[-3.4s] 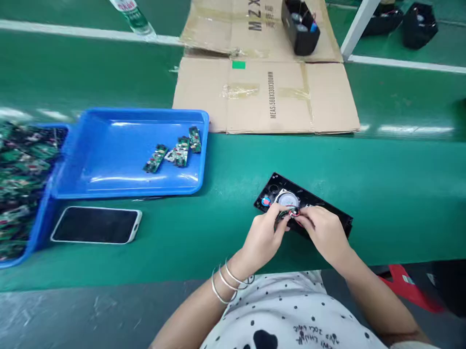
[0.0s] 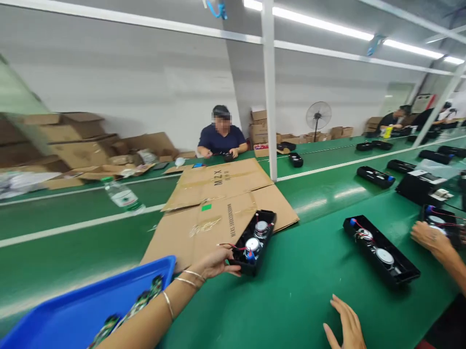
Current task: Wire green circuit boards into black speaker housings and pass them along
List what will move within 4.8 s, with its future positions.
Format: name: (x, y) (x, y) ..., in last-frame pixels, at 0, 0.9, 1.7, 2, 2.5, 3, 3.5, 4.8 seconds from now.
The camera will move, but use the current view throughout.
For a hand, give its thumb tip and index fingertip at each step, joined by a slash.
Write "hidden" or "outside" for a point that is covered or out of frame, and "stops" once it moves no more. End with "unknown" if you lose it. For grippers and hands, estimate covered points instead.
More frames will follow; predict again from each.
black speaker housing: (254, 240) outside outside stops
green circuit board: (106, 330) (106, 330) outside outside outside outside outside outside
left hand: (236, 262)/(240, 246) outside/(148, 343) outside outside outside outside outside outside
right hand: (326, 321)/(327, 301) outside outside outside outside outside outside outside

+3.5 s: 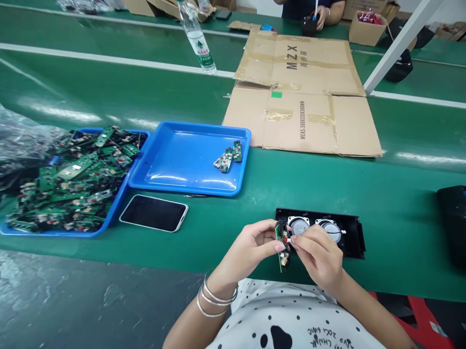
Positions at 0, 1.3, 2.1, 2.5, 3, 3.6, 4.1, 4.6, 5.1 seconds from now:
green circuit board: (282, 243) (298, 227) (302, 224) (271, 250) (298, 233) (299, 227) (299, 228) (301, 232) (296, 226)
left hand: (287, 247)/(289, 234) (298, 231)/(299, 215) (301, 228)/(304, 216) (272, 247)/(270, 242) (300, 235)/(300, 224) (299, 230)/(300, 217) (298, 232)/(306, 220) (298, 236)/(310, 225) (299, 230)/(299, 216)
right hand: (297, 245)/(292, 243) (315, 229)/(311, 223) (311, 231)/(301, 226) (339, 260)/(333, 251) (332, 237)/(328, 233) (313, 233)/(310, 234) (311, 235)/(310, 235) (309, 234)/(309, 230) (329, 227)/(329, 225)

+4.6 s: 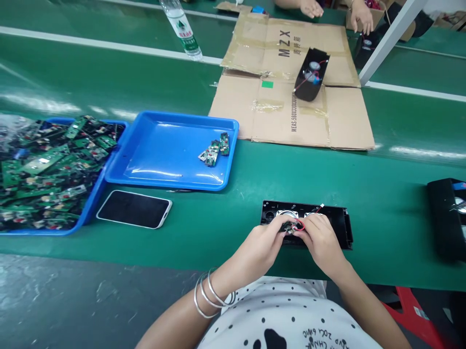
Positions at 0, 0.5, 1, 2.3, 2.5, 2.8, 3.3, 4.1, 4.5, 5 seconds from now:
black speaker housing: (307, 225) (307, 225) (307, 225) (307, 225) (307, 225) (307, 225) (303, 228) (385, 212) (412, 213) (434, 218)
black speaker housing: (311, 75) (311, 75) (311, 75) (311, 75) (311, 75) (311, 75) (311, 75) (311, 75) (311, 75) (329, 82)
green circuit board: (290, 228) (283, 221) (283, 222) (284, 229) (287, 227) (284, 226) (276, 223) (448, 196) stops
left hand: (282, 232)/(296, 221) (284, 226)/(285, 211) (287, 228)/(281, 215) (286, 231)/(292, 223) (287, 229)/(293, 224) (287, 227)/(287, 223) (289, 224)/(278, 220) (281, 179)/(270, 172) (304, 136)/(299, 122) (312, 119)/(296, 109)
right hand: (295, 230)/(297, 226) (316, 222)/(317, 220) (305, 231)/(303, 232) (301, 231)/(300, 237) (298, 232)/(301, 217) (297, 229)/(296, 222) (314, 236)/(329, 205) (370, 222)/(401, 208) (398, 213)/(428, 222) (411, 217)/(427, 219)

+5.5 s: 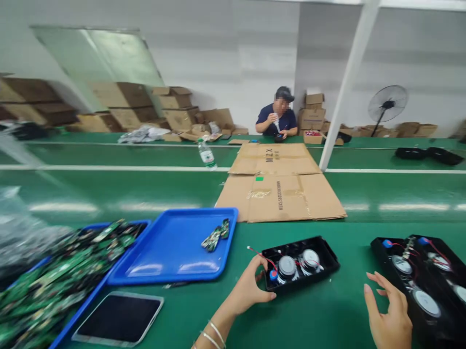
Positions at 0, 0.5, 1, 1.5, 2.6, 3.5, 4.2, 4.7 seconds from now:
black speaker housing: (299, 263) (314, 320) (320, 324) stops
green circuit board: (214, 238) (214, 238) (215, 239) (233, 271) (275, 289) (265, 281) (274, 289) (273, 287)
left hand: (272, 297)/(265, 274) (247, 316)/(254, 297) (217, 248)/(213, 245) (227, 284)/(232, 282) (265, 289)/(258, 310) (264, 293)/(263, 277) (269, 298)/(276, 289) (267, 303)/(271, 287)
right hand: (365, 290)/(372, 275) (275, 317)/(274, 293) (298, 286)/(302, 278) (288, 290)/(287, 286) (274, 313)/(271, 308) (276, 312)/(276, 315) (280, 314)/(276, 318) (283, 312)/(282, 314)

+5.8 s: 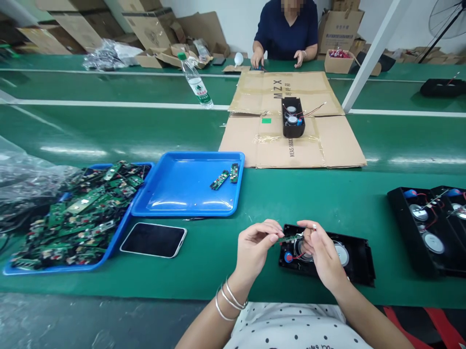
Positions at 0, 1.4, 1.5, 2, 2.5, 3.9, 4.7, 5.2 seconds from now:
green circuit board: (290, 238) (286, 232) (287, 231) (282, 234) (291, 240) (312, 245) (313, 248) (313, 253)
left hand: (280, 235)/(278, 237) (286, 238)/(292, 223) (284, 230)/(291, 219) (282, 241)/(289, 230) (286, 248)/(296, 234) (316, 251)/(313, 238) (313, 256)/(318, 240) (311, 258)/(320, 247)
right hand: (308, 233)/(296, 229) (292, 237)/(290, 248) (297, 235)/(291, 237) (291, 239)/(290, 251) (292, 238)/(295, 260) (328, 256)/(325, 255) (321, 255)/(316, 258) (317, 256)/(319, 257)

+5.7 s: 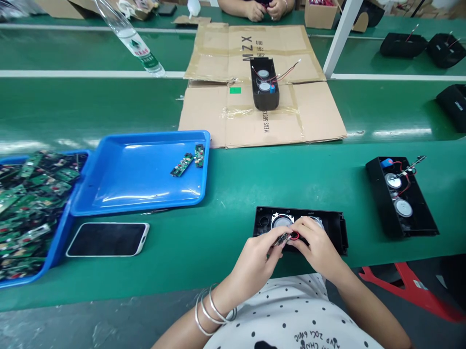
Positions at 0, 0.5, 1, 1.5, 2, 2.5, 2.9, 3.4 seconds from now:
green circuit board: (282, 238) (275, 249) (277, 246) (285, 224) (284, 225) (286, 223) stops
left hand: (283, 244)/(291, 234) (278, 254)/(278, 243) (282, 250)/(281, 237) (289, 232)/(286, 216) (288, 232)/(285, 213) (290, 232)/(283, 207) (292, 227)/(286, 206) (290, 231)/(295, 217)
right hand: (290, 238)/(287, 236) (284, 221)/(274, 211) (287, 217)/(284, 219) (311, 244)/(307, 243) (302, 240)/(296, 244) (301, 235)/(299, 236) (302, 235)/(298, 234) (298, 237)/(297, 235)

